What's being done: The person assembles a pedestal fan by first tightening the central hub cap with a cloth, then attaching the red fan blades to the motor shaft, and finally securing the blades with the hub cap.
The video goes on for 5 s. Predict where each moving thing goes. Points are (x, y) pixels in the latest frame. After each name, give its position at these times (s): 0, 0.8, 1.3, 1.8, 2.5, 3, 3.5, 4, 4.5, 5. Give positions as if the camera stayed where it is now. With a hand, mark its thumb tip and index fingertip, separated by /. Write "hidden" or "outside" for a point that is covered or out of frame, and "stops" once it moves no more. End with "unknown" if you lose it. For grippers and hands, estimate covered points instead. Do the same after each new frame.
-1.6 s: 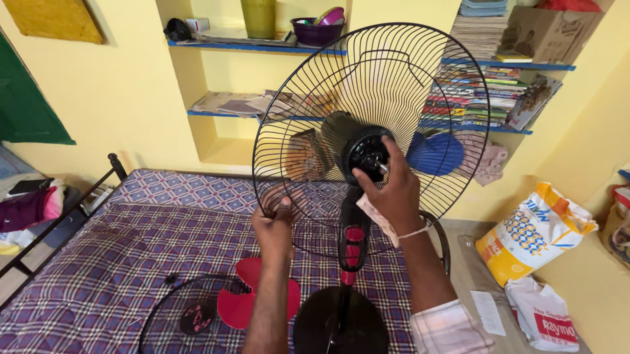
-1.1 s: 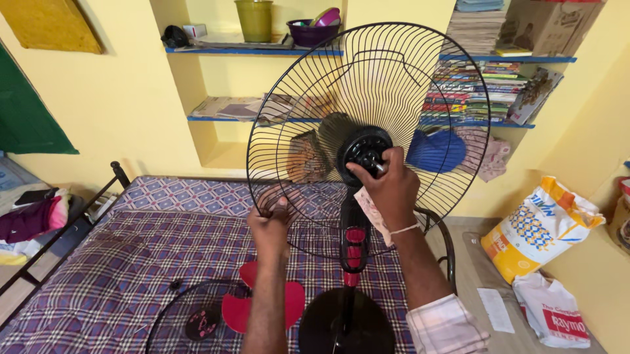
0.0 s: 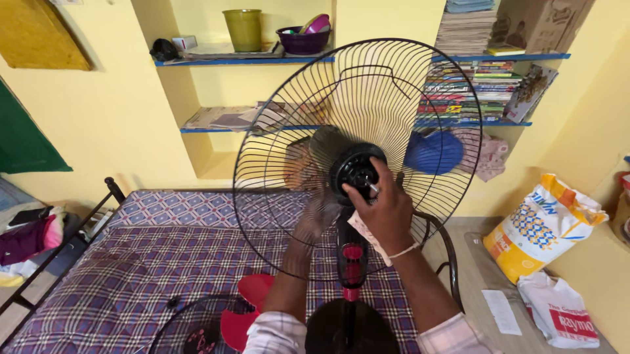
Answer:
pale pink patterned cloth: (368, 234) (364, 227) (367, 225) (373, 233) (419, 239) (422, 235) (405, 228) (387, 220) (369, 230) (366, 228)
left hand: (320, 185)/(340, 182) (328, 183)/(338, 175) (324, 179)/(338, 171) (324, 181)/(340, 172) (331, 188)/(340, 178) (331, 201)/(338, 192) (335, 202)/(342, 193) (334, 202)/(342, 193) (336, 197)/(343, 186) (340, 200)/(345, 184)
right hand: (347, 188)/(374, 161) (345, 179)/(373, 160) (350, 176)/(390, 147) (346, 189)/(383, 148) (391, 214)/(402, 176) (402, 190)/(416, 200) (393, 201)/(406, 203) (353, 195)/(394, 156) (347, 181)/(386, 162) (353, 173)/(391, 152)

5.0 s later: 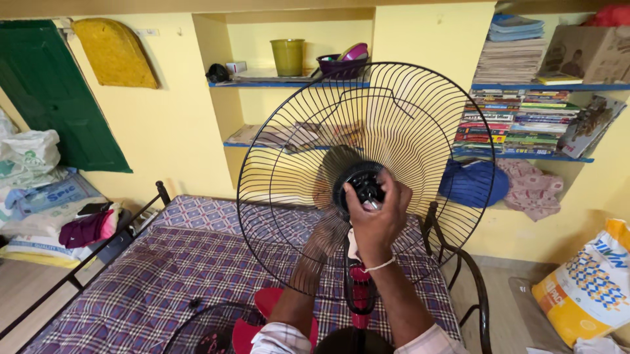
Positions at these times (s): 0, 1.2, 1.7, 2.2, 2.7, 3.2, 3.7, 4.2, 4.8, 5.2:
black pedestal fan with wire rear guard: (350, 226) (361, 233) (359, 231) (358, 237) (361, 238) stops
pale pink patterned cloth: (353, 243) (413, 288) (414, 283) (414, 284) (415, 281) stops
left hand: (344, 215)/(351, 201) (354, 227)/(357, 215) (355, 224)/(358, 216) (351, 232)/(356, 225) (355, 226)/(355, 219) (354, 224)/(352, 213) (355, 231)/(354, 218) (355, 234)/(354, 219) (360, 248)/(361, 223) (357, 284)/(345, 232)
right hand: (346, 189)/(382, 172) (428, 245)/(423, 246) (435, 243)/(431, 241) (436, 244)/(432, 245) (438, 244)/(432, 246) (438, 244)/(433, 245) (440, 238)/(435, 240) (440, 244)/(437, 245) (437, 241)/(435, 242) (442, 239)/(439, 241)

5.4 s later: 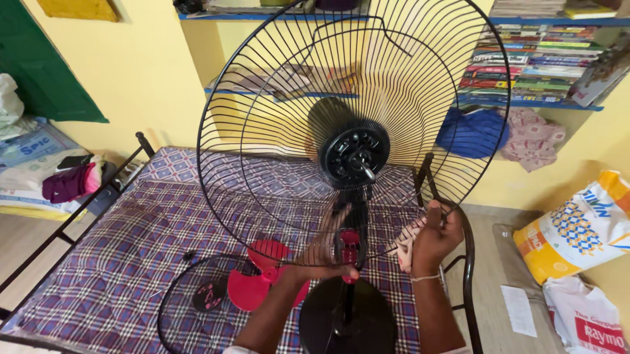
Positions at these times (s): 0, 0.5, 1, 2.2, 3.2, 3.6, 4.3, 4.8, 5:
pale pink patterned cloth: (408, 244) (407, 253) (401, 267) (366, 218) (369, 220) (377, 224) (368, 222) (376, 211) (372, 220)
left hand: (356, 274)/(345, 211) (349, 248)/(354, 231) (340, 241)/(339, 220) (334, 235)/(347, 235) (334, 237)/(347, 237) (333, 236)/(343, 236) stops
right hand: (434, 203)/(433, 204) (430, 207)/(457, 204) (383, 207)/(408, 187) (338, 167)/(364, 142) (341, 164)/(375, 138) (344, 170)/(368, 140) (343, 171)/(371, 155) (354, 173)/(363, 139) (346, 173)/(368, 154)

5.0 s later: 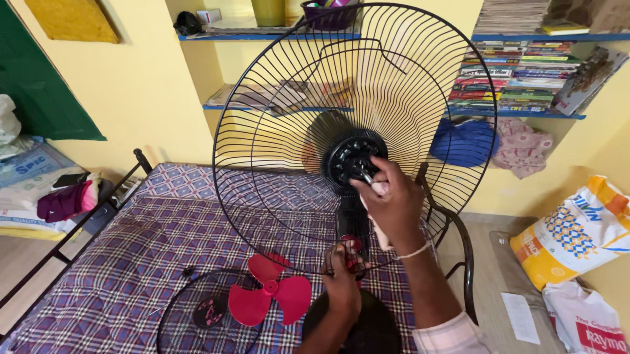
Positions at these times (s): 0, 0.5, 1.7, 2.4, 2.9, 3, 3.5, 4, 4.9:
pale pink patterned cloth: (379, 228) (380, 224) (371, 227) (377, 233) (380, 233) (383, 238) (365, 220) (381, 238) (361, 219)
right hand: (351, 183)/(373, 164) (350, 187)/(372, 154) (343, 172)/(372, 158) (338, 182)/(374, 165) (344, 176)/(378, 166) (343, 190)/(375, 156) (341, 171)/(375, 168) (346, 177)/(375, 157) (339, 175)/(375, 164)

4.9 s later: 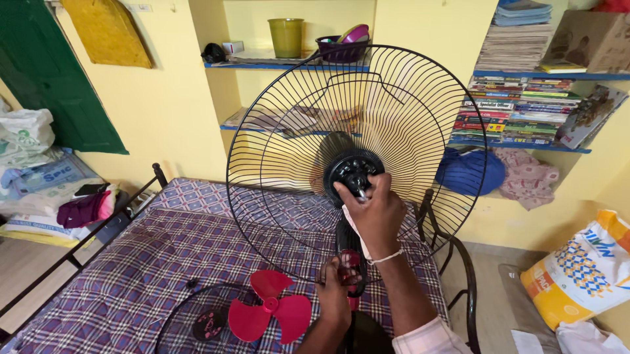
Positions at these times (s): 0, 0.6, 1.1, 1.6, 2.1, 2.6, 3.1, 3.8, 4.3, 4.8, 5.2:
black round hub lock nut: (355, 180) (357, 181) (359, 180) (357, 179) (361, 180) (360, 182) (358, 184) (354, 183) (350, 185) (355, 190) (357, 193)
pale pink patterned cloth: (355, 228) (367, 238) (366, 238) (374, 233) (371, 237) (366, 232) (359, 225) (359, 228) (360, 235) (362, 242) (365, 240)
left hand: (332, 262)/(342, 262) (333, 260)/(343, 259) (335, 261)/(343, 259) (335, 260)/(340, 265) (350, 296)/(336, 251) (360, 267)/(346, 226) (362, 266)/(357, 228) (359, 264)/(353, 229) (357, 261)/(341, 224) (359, 269)/(349, 226) (360, 272)/(343, 230)
right hand: (337, 187)/(370, 179) (345, 192)/(372, 185) (342, 200)/(369, 168) (351, 196)/(363, 165) (349, 179)/(376, 177) (344, 193)/(366, 167) (340, 191)/(365, 176) (344, 198)/(360, 171) (339, 196)/(361, 175) (344, 199)/(366, 179) (353, 201)/(380, 179)

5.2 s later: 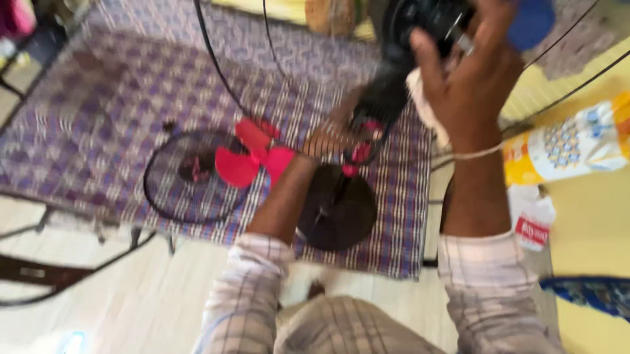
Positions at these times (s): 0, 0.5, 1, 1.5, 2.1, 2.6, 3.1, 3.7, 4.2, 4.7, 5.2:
black pedestal fan with wire rear guard: (387, 88) (382, 89) (386, 86) (394, 93) (397, 86) (386, 92) (381, 95) (394, 88) (399, 75) (414, 80) (432, 68)
black round hub lock nut: (438, 22) (439, 17) (439, 13) (450, 19) (452, 15) (450, 20) (437, 21) (455, 19) (451, 11) (467, 13) (474, 2)
pale pink patterned cloth: (423, 103) (420, 102) (425, 105) (440, 120) (418, 112) (411, 114) (415, 111) (422, 113) (414, 102) (425, 99) (445, 102)
left hand: (378, 139)/(367, 84) (379, 135)/(368, 79) (379, 138)/(370, 88) (382, 139)/(374, 86) (396, 131)/(394, 69) (384, 121)/(382, 71) (376, 118)/(372, 71) (382, 117)/(386, 87) (377, 127)/(379, 89) (422, 193)/(447, 163) (448, 41)/outside
right hand: (423, 36)/outside (426, 48)/(462, 43) (406, 41)/outside (419, 45)/outside (423, 26)/(482, 6) (419, 22)/(482, 10) (419, 36)/outside (426, 33)/(483, 20) (425, 13)/(482, 6) (437, 19)/outside (448, 39)/outside

